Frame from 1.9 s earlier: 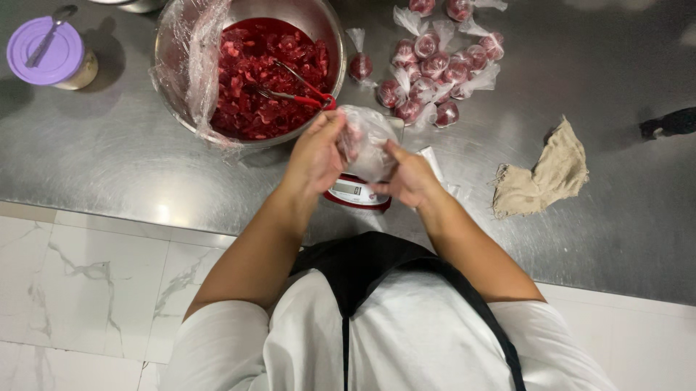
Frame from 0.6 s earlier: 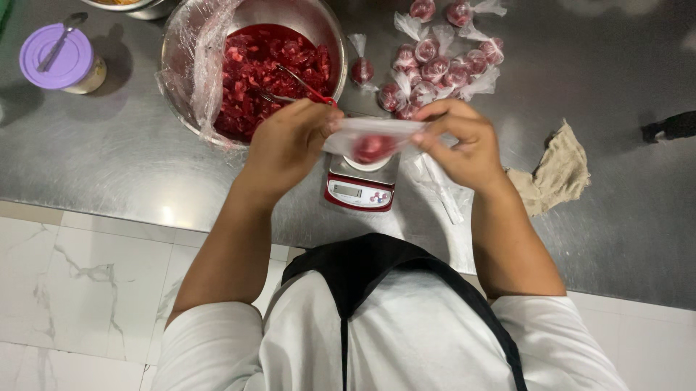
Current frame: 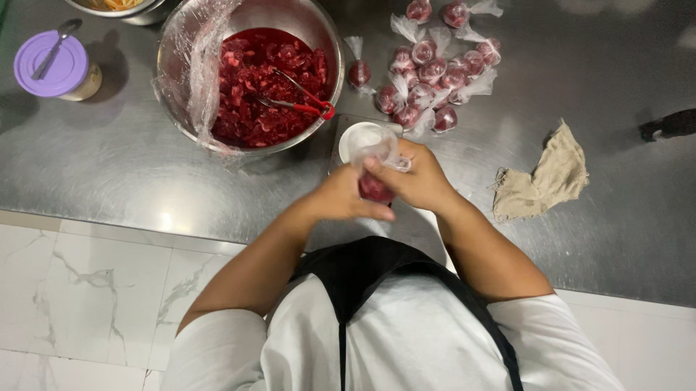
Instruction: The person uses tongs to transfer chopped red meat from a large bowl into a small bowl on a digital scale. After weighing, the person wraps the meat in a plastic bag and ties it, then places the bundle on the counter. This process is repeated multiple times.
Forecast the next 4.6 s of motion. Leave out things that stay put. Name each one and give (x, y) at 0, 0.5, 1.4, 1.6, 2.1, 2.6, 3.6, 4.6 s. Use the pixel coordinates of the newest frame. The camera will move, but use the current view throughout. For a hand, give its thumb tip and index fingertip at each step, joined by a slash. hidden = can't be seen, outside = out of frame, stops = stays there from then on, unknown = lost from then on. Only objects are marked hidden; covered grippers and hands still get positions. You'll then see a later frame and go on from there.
clear plastic bag of red meat: (376, 182) (375, 200) (364, 206) (369, 195) (373, 194) (376, 212) (373, 172) (379, 189)
left hand: (393, 207)/(387, 154) (393, 191)/(397, 195) (301, 125)/(336, 126) (291, 118)/(320, 113) (365, 193)/(366, 187) (354, 177)/(361, 172) (366, 154)/(369, 145) (374, 192)/(370, 173)
right hand: (368, 168)/(366, 163) (397, 144)/(380, 116) (348, 213)/(361, 217) (357, 182)/(364, 201) (373, 195)/(366, 184) (391, 188)/(380, 182) (379, 164)/(381, 157) (387, 186)/(387, 178)

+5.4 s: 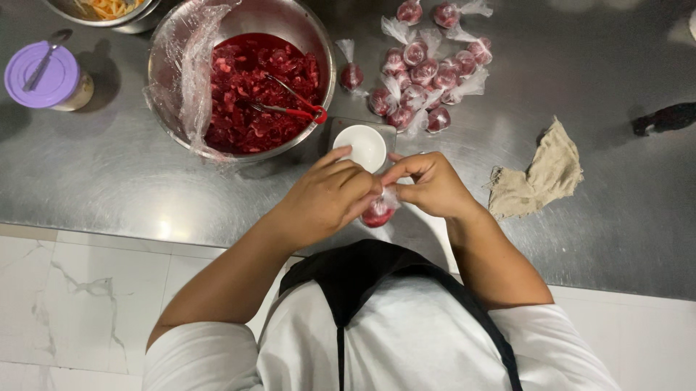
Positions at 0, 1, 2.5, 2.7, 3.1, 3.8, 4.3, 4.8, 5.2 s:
clear plastic bag of red meat: (378, 209) (369, 203) (384, 149) (406, 74) (376, 61) stops
pack of clear plastic bags: (435, 230) (435, 230) (435, 230) (435, 230) (420, 182) (390, 164) (380, 182) (394, 170) (430, 144)
clear plastic bag: hidden hidden hidden hidden hidden hidden (354, 166) (328, 147) (331, 140)
left hand: (373, 204)/(373, 192) (361, 187)/(365, 180) (354, 174)/(349, 160) (340, 165)/(336, 152) (331, 165)/(329, 156) (368, 180)/(364, 168) (332, 150)/(333, 152) (269, 118)/(270, 123) (239, 114)/(236, 116)
right hand: (392, 191)/(385, 184) (379, 205)/(380, 201) (388, 154)/(393, 144) (425, 123)/(448, 98) (425, 195)/(435, 185) (386, 184)/(388, 167) (375, 184)/(375, 158) (394, 184)/(396, 161) (427, 140)/(420, 133)

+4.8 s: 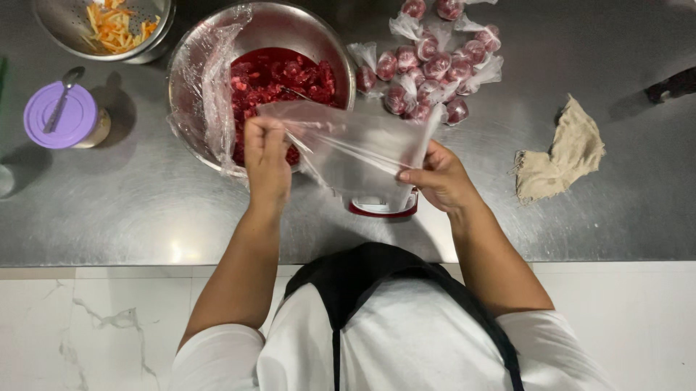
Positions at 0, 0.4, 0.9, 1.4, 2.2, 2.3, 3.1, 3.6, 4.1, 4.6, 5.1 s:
pack of clear plastic bags: (405, 157) (437, 127) (438, 127) (404, 128) (457, 132) stops
clear plastic bag: (337, 147) (339, 139) (339, 144) (348, 153) (325, 237) (335, 234) (335, 225) (353, 174) (379, 155) (375, 146) (378, 140)
left hand: (279, 124)/(280, 128) (251, 122)/(248, 125) (241, 136)/(238, 135) (294, 142)/(288, 143) (303, 220)/(294, 217) (314, 216)/(304, 213) (323, 206)/(315, 191) (313, 136)/(314, 146) (358, 158)/(353, 145) (347, 159)/(340, 139) (353, 157)/(352, 126)
right hand: (405, 176)/(405, 154) (433, 129)/(425, 124) (440, 137)/(430, 127) (410, 137)/(404, 141) (434, 168)/(447, 149) (420, 171)/(426, 161) (415, 108)/(409, 87) (394, 154)/(398, 154) (402, 141)/(406, 142) (410, 136)/(410, 119) (395, 150)/(404, 140)

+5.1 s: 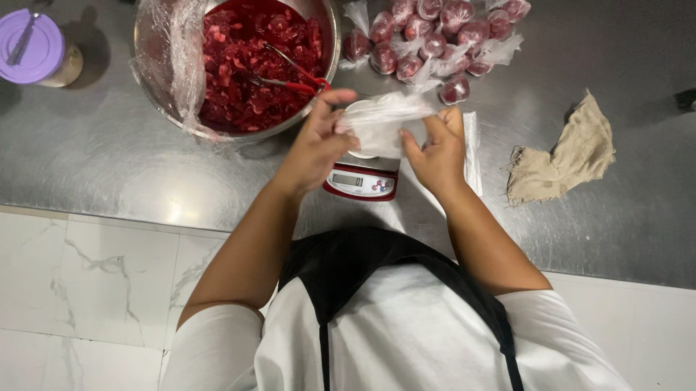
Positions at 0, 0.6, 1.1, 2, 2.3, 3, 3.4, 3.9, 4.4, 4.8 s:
clear plastic bag: (383, 122) (383, 127) (368, 127) (367, 131) (370, 133) (348, 130) (308, 127) stops
red-handled metal tongs: (297, 77) (297, 77) (297, 77) (297, 77) (297, 77) (297, 77) (273, 67) (219, 31) (223, 57) (278, 70)
small white bowl: (367, 128) (367, 128) (366, 131) (367, 131) (370, 134) (350, 129) (306, 126) stops
left hand: (353, 140)/(355, 104) (353, 148)/(366, 124) (344, 145)/(347, 106) (340, 144)/(330, 128) (340, 149)/(339, 135) (324, 160)/(311, 141) (202, 99)/(156, 75) (159, 103)/(132, 86) (153, 108)/(121, 86) (168, 108)/(136, 87)
right hand: (400, 135)/(412, 124) (406, 147)/(413, 120) (392, 126)/(389, 112) (397, 147)/(399, 121) (394, 158)/(414, 115) (346, 149)/(359, 118) (288, 87)/(295, 47) (234, 50)/(250, 31) (242, 67)/(251, 61) (294, 88)/(318, 65)

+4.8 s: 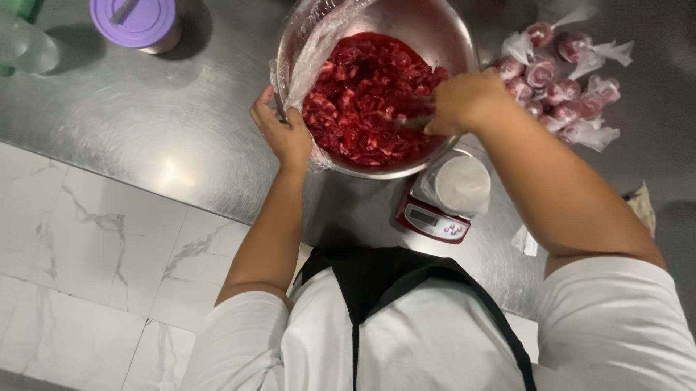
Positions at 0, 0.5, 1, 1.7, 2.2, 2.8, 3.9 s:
red-handled metal tongs: (413, 113) (393, 116) (407, 112) (424, 133) (472, 182) (478, 167) (426, 102)
left hand: (289, 112)/(269, 87) (290, 114)/(271, 89) (300, 125)/(271, 106) (273, 162)/(265, 154) (282, 164)/(271, 157) (283, 167)/(272, 159) (291, 169)/(278, 160)
right hand: (428, 135)/(453, 121) (406, 134)/(412, 123) (427, 134)/(426, 115) (442, 159)/(448, 136) (489, 208)/(502, 185) (491, 198)/(508, 168) (445, 123)/(445, 101)

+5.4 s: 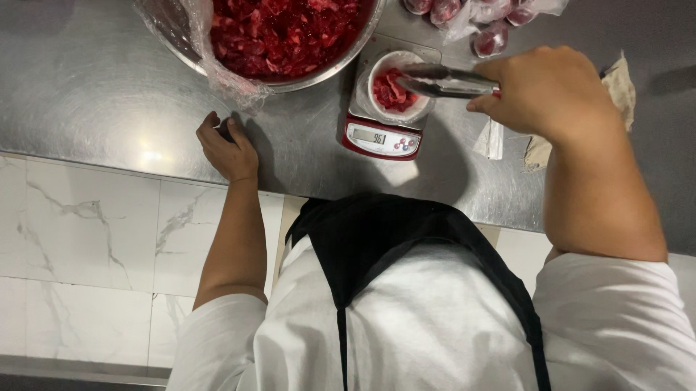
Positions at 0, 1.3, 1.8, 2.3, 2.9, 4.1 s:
clear plastic bag: (397, 87) (397, 87) (397, 87) (397, 87) (397, 87) (441, 54)
red-handled metal tongs: (448, 81) (403, 8) (426, 40) (355, 27) (389, 12) (389, 12)
left hand: (230, 120)/(214, 114) (233, 120)/(216, 115) (232, 120)/(215, 114) (232, 121)/(216, 115) (343, 106)/(343, 103) (421, 75)/(415, 45)
right hand: (471, 107)/(478, 77) (457, 32)/(445, 6) (451, 52)/(470, 26) (369, 34)/(386, 23) (444, 93)/(438, 89) (424, 59)/(420, 41)

